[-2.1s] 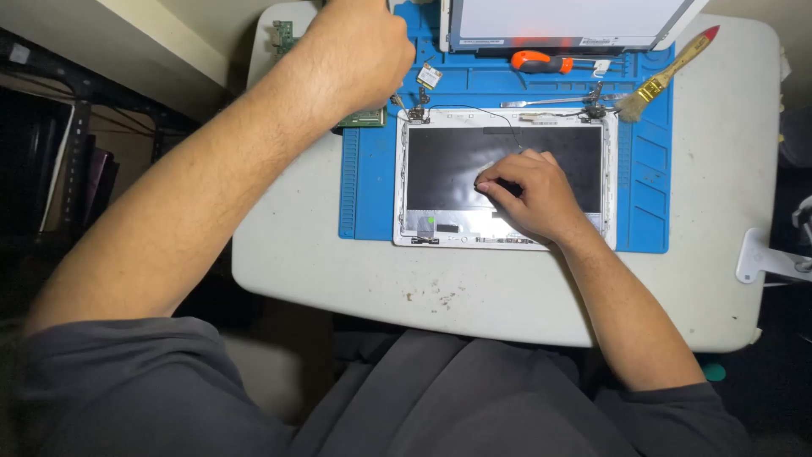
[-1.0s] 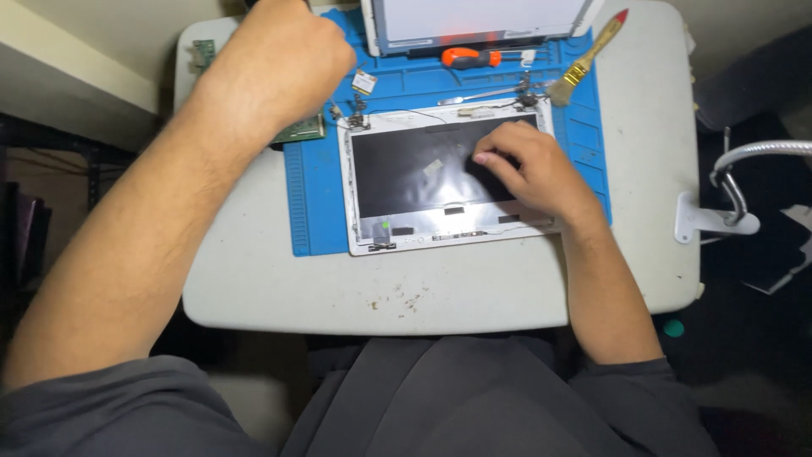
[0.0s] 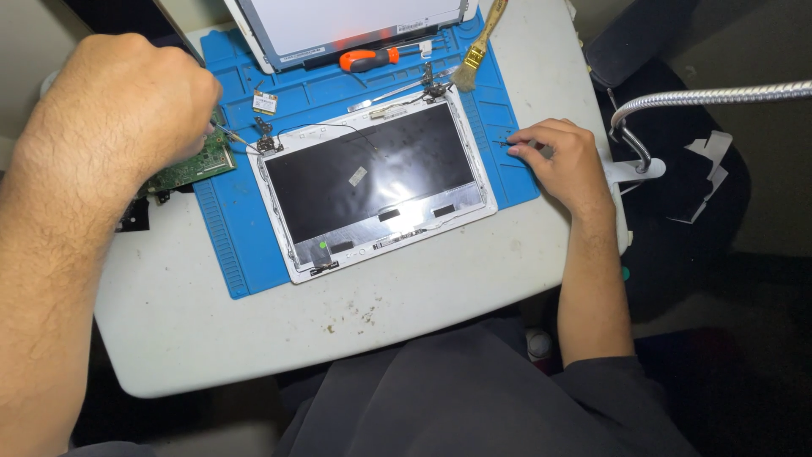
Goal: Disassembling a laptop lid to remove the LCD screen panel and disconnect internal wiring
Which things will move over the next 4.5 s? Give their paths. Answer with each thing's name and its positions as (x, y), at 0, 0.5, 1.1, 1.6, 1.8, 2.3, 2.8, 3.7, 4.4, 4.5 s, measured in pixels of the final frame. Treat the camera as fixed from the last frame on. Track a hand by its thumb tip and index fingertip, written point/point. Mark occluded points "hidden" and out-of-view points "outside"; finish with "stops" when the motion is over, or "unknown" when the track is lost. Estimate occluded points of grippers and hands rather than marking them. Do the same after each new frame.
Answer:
thin black-handled precision screwdriver: (221, 128) (230, 131) (232, 135) (234, 135) (236, 135) (234, 136) (238, 164) (207, 146) (231, 172) (201, 168)
left hand: (142, 114)/(153, 133) (167, 102)/(177, 129) (189, 102)/(172, 128) (172, 91)/(166, 127) (170, 88)/(192, 120) (182, 90)/(185, 126) (227, 166)/(183, 176) (190, 149)/(164, 148) (222, 178)/(185, 178) (187, 172)/(156, 166)
right hand: (509, 148)/(508, 140) (375, 210)/(391, 206) (326, 213)/(329, 200) (326, 214)/(328, 201) (325, 215)/(328, 202) (325, 215)/(328, 202) (327, 196)/(324, 171) (325, 200)/(321, 181) (333, 185)/(327, 186) (336, 182)/(344, 195)

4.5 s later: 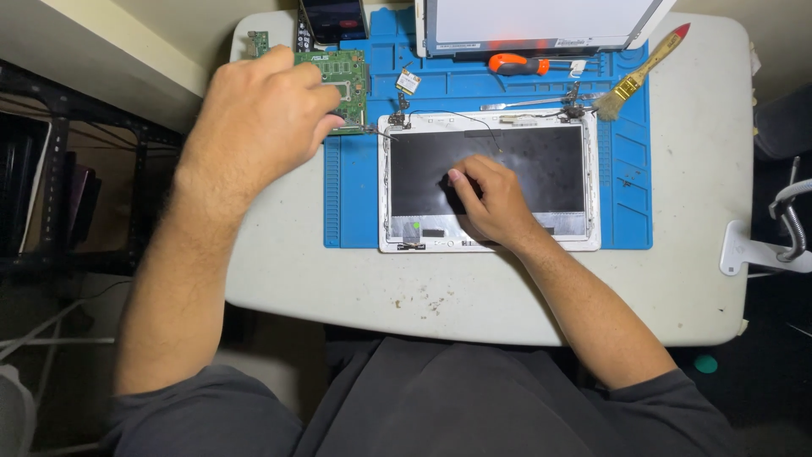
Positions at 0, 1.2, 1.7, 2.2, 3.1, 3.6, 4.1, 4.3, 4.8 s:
left hand: (338, 126)/(318, 114) (313, 94)/(331, 112) (340, 97)/(342, 124) (340, 83)/(351, 114) (338, 78)/(343, 107) (341, 78)/(350, 102) (343, 77)/(353, 103) stops
right hand: (455, 172)/(456, 186) (450, 179)/(441, 182) (442, 185)/(433, 182) (450, 181)/(448, 192) (452, 191)/(451, 194) (449, 192)/(451, 194) (454, 184)/(454, 193) stops

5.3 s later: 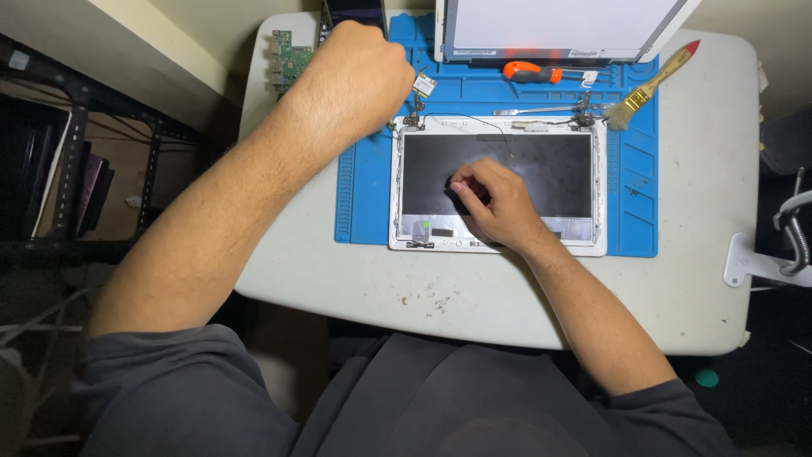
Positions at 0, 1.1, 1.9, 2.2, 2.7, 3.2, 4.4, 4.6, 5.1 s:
thin black-handled precision screwdriver: (390, 124) (394, 188) (397, 185) (390, 188) (344, 168) (348, 170) hidden hidden hidden
left hand: (366, 80)/(363, 105) (381, 194)/(371, 197) (386, 191)/(375, 192) (381, 193)/(369, 192) (331, 166)/(323, 167) (333, 166)/(331, 167) (373, 150)/(372, 164) (385, 159)/(379, 176) (366, 133)/(373, 158)
right hand: (457, 184)/(455, 186) (474, 162)/(477, 155) (471, 168)/(473, 161) (476, 162)/(473, 161) (485, 158)/(480, 180) (465, 171)/(466, 173) (459, 175)/(461, 177) (459, 178)/(462, 181) (462, 178)/(463, 183)

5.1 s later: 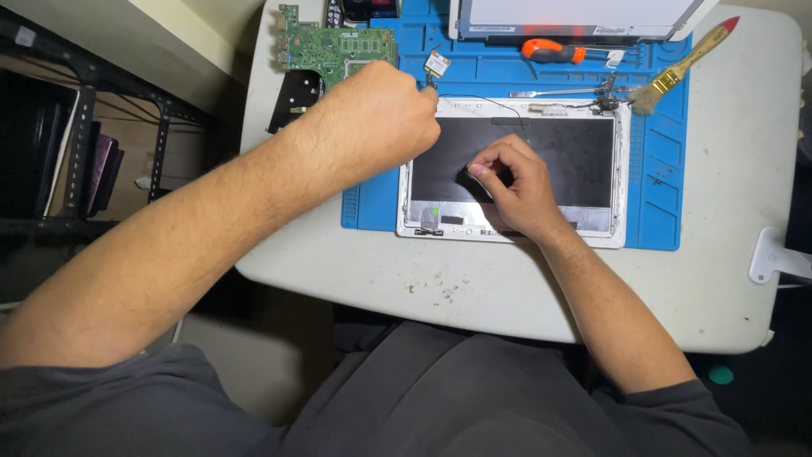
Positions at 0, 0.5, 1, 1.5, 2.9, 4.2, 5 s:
thin black-handled precision screwdriver: hidden hidden hidden hidden hidden (410, 177) (351, 182)
left hand: (374, 117)/(381, 143) (374, 115)/(376, 144) (376, 116)/(378, 148) (381, 117)/(370, 147) (357, 115)/(381, 129) (399, 172)/(395, 189) (336, 180)/(328, 179)
right hand: (474, 165)/(474, 172) (468, 170)/(470, 174) (465, 173)/(466, 175) (463, 176)/(464, 178) (459, 181)/(459, 180) (486, 152)/(492, 144) (459, 166)/(461, 168)

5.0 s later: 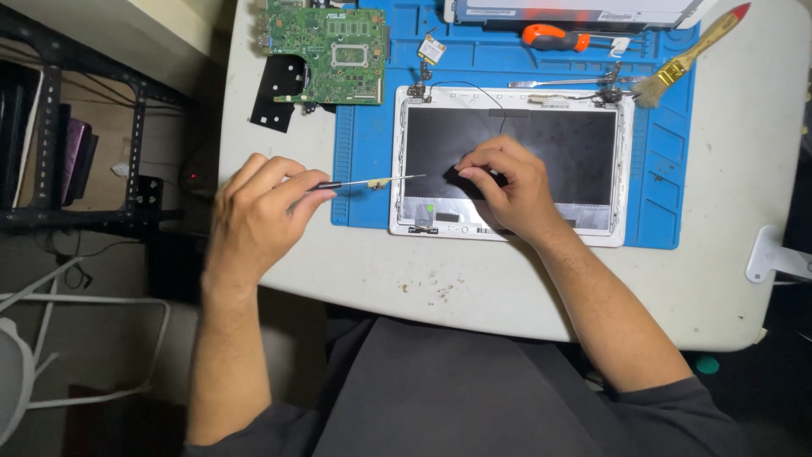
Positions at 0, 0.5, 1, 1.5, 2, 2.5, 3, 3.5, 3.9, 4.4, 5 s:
thin black-handled precision screwdriver: (345, 184) (339, 208) (340, 209) hidden hidden hidden hidden hidden hidden hidden (378, 179)
left hand: (329, 182)/(321, 181) (295, 200)/(322, 204) (299, 200)/(323, 207) (356, 208)/(359, 237) (371, 196)/(354, 219) (362, 195)/(356, 213) (358, 200)/(354, 211) (364, 196)/(358, 211) (364, 192)/(360, 211) (370, 182)/(365, 197) (370, 173)/(324, 179)
right hand: (460, 165)/(461, 166) (453, 173)/(453, 176) (452, 174)/(452, 177) (452, 178)/(451, 179) stops

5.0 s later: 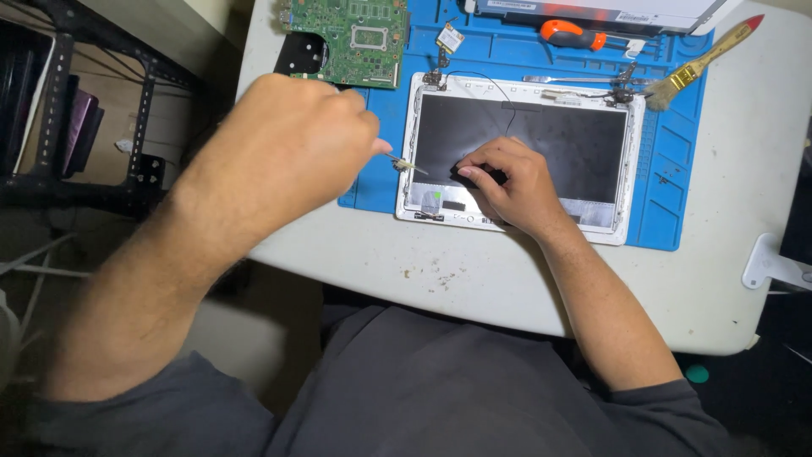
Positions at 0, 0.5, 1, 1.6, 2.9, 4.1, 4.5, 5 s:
thin black-handled precision screwdriver: (391, 156) (349, 174) (356, 169) (392, 153) (400, 149) (424, 176) (421, 174) (534, 97)
left hand: (384, 149)/(338, 152) (343, 174)/(311, 172) (350, 166)/(310, 173) (383, 155)/(366, 149) (393, 155)/(378, 150) (414, 177)/(406, 176) (411, 174)/(404, 175) (526, 79)/(498, 90)
right hand: (461, 169)/(459, 168) (461, 167)/(459, 167) (460, 169)/(458, 169) (469, 155)/(470, 152) (514, 138)/(509, 140) (660, 213)/(667, 211) (669, 215)/(680, 207) (691, 130)/(678, 122)

